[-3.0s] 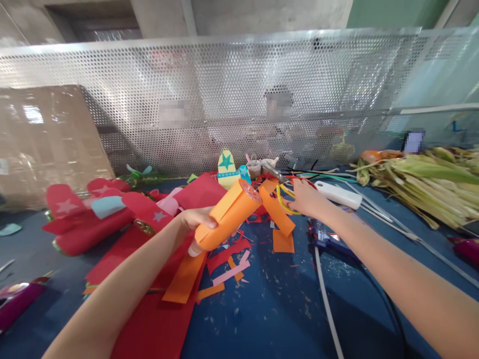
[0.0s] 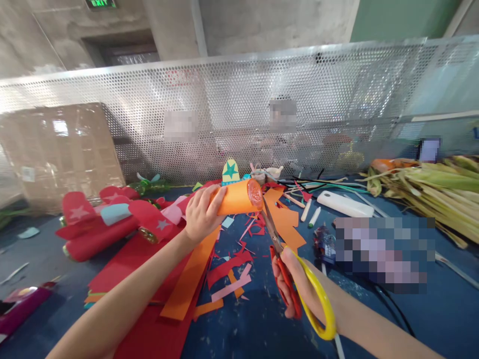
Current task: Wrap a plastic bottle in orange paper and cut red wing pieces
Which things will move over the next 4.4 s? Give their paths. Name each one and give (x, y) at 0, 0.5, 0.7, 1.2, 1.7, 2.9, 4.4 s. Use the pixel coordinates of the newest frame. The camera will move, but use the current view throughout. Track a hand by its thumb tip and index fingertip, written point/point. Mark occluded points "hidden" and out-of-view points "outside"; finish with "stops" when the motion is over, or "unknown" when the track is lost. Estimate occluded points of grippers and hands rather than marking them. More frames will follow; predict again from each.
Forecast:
bottle wrapped in orange paper: (234, 198) (238, 202) (238, 202) (242, 205) (243, 205) (241, 202) (248, 205)
scissors with yellow and red handles: (283, 255) (283, 251) (283, 251) (285, 249) (285, 250) (286, 243) (300, 237)
left hand: (227, 205)/(227, 188) (230, 209)/(233, 192) (231, 209)/(234, 192) (236, 213)/(238, 194) (238, 213)/(237, 193) (236, 211)/(234, 191) (250, 225)/(240, 194)
right hand: (273, 248)/(276, 277) (275, 240)/(276, 273) (275, 238)/(275, 270) (282, 235)/(276, 273) (276, 235)/(276, 268) (276, 239)/(281, 268) (286, 239)/(297, 260)

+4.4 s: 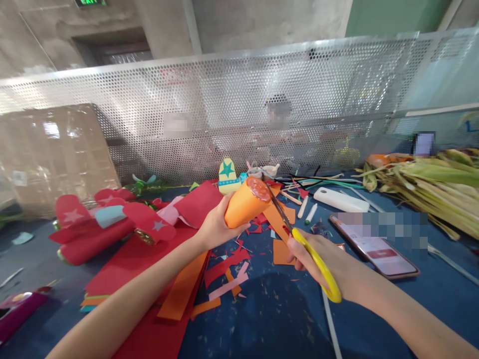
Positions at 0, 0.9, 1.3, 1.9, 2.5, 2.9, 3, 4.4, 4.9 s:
bottle wrapped in orange paper: (244, 204) (244, 203) (241, 203) (239, 208) (240, 210) (235, 210) (233, 211) (223, 221) (227, 225)
scissors with yellow and red handles: (295, 234) (295, 231) (293, 228) (295, 234) (295, 231) (297, 232) (296, 234) (291, 245) (290, 247)
left hand: (246, 224)/(236, 193) (248, 224)/(239, 194) (246, 226)/(242, 193) (241, 231)/(242, 198) (241, 234)/(245, 200) (233, 234)/(242, 202) (229, 235)/(241, 204) (207, 245)/(233, 237) (210, 253)/(236, 241)
right hand: (281, 237)/(293, 257) (283, 230)/(298, 252) (281, 230)/(301, 251) (289, 232)/(294, 264) (285, 230)/(306, 263) (284, 234)/(309, 253) (280, 241)/(307, 257) (274, 254)/(303, 267) (277, 256)/(292, 270)

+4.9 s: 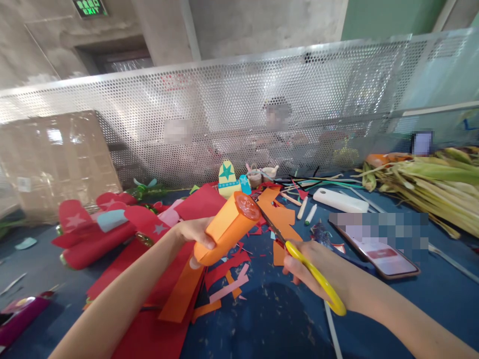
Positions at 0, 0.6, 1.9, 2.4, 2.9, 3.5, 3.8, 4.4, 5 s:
bottle wrapped in orange paper: (227, 227) (220, 228) hidden hidden (213, 247) (217, 246) (218, 248) (214, 252) (241, 256)
scissors with yellow and red handles: (289, 247) (288, 250) (290, 257) (285, 256) (292, 258) (286, 263) (286, 264) (289, 265) (303, 244)
left hand: (210, 255)/(236, 243) (197, 254)/(226, 247) unknown
right hand: (276, 257)/(291, 271) (275, 256)/(287, 265) (268, 277)/(294, 266) (267, 280)/(282, 253) (275, 274)/(275, 260) (274, 277)/(278, 277) (273, 275)/(282, 278) (281, 295)/(289, 274) (267, 277)/(260, 235)

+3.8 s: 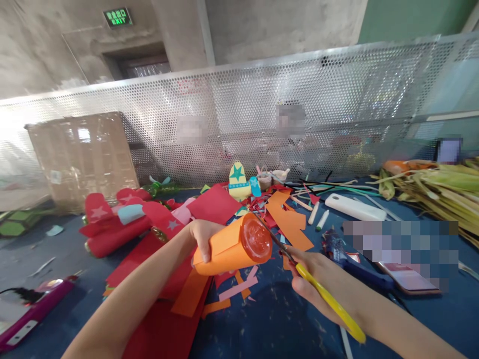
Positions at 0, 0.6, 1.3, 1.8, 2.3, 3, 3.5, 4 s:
bottle wrapped in orange paper: (230, 246) (226, 250) (254, 255) (269, 253) (283, 240) (282, 243) (286, 243) (241, 210)
scissors with yellow and red handles: (299, 267) (302, 268) (318, 248) (333, 231) (347, 224) (343, 223) (346, 232) (324, 237)
left hand: (197, 271)/(239, 267) (189, 269)/(235, 271) (232, 280)/(269, 280) (261, 273)/(281, 237) (283, 258)/(279, 212) (271, 235)/(281, 215) (295, 282)/(278, 221) (244, 235)/(230, 197)
right hand: (287, 277)/(294, 281) (295, 297)/(301, 278) (280, 278)/(273, 236) (293, 242)/(295, 231) (302, 232)/(306, 222) (303, 227)/(307, 229) (295, 236)/(309, 232) (308, 237)/(311, 260)

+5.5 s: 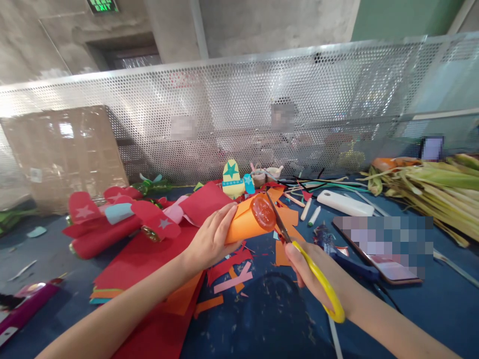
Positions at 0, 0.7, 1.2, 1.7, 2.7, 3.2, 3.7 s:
bottle wrapped in orange paper: (245, 220) (245, 219) (243, 216) (242, 220) (242, 223) (235, 228) (231, 230)
scissors with yellow and red handles: (292, 244) (291, 246) (297, 244) (303, 246) (310, 242) (309, 241) (300, 251)
left hand: (240, 235)/(237, 207) (239, 233)/(234, 206) (243, 235)/(233, 200) (242, 243)/(234, 203) (241, 254)/(237, 207) (229, 256)/(239, 213) (221, 259)/(238, 219)
right hand: (285, 239)/(298, 268) (284, 243)/(295, 268) (283, 246)/(305, 263) (293, 256)/(299, 264) (292, 251)/(315, 256) (291, 256)/(306, 255) (282, 269)/(289, 257)

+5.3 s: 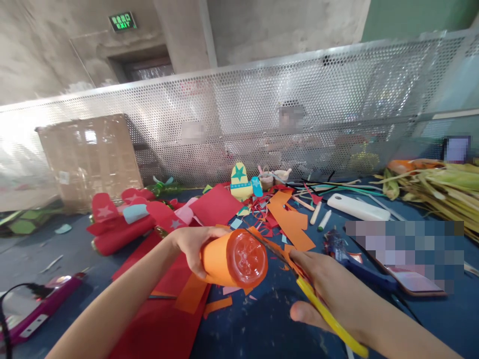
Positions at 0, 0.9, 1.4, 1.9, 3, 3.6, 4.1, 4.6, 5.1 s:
bottle wrapped in orange paper: (228, 259) (227, 265) (248, 258) (255, 252) (267, 254) (263, 261) (262, 259) (261, 261) (264, 265)
scissors with yellow and red handles: (300, 279) (306, 257) (315, 245) (314, 238) (319, 240) (301, 245) (297, 241) (297, 236) (302, 245)
left hand: (202, 291)/(236, 259) (199, 293)/(233, 265) (230, 282)/(261, 239) (245, 275)/(260, 230) (258, 244)/(265, 231) (264, 258)/(265, 239) (253, 248)/(265, 241) (248, 246)/(260, 247) (260, 263)/(263, 259)
right hand: (292, 312)/(294, 283) (294, 270)/(290, 264) (279, 279)/(290, 246) (282, 259)/(289, 242) (286, 249)/(293, 230) (281, 252)/(294, 241) (279, 244)/(292, 238) (281, 241)/(292, 233) (283, 248)/(296, 239)

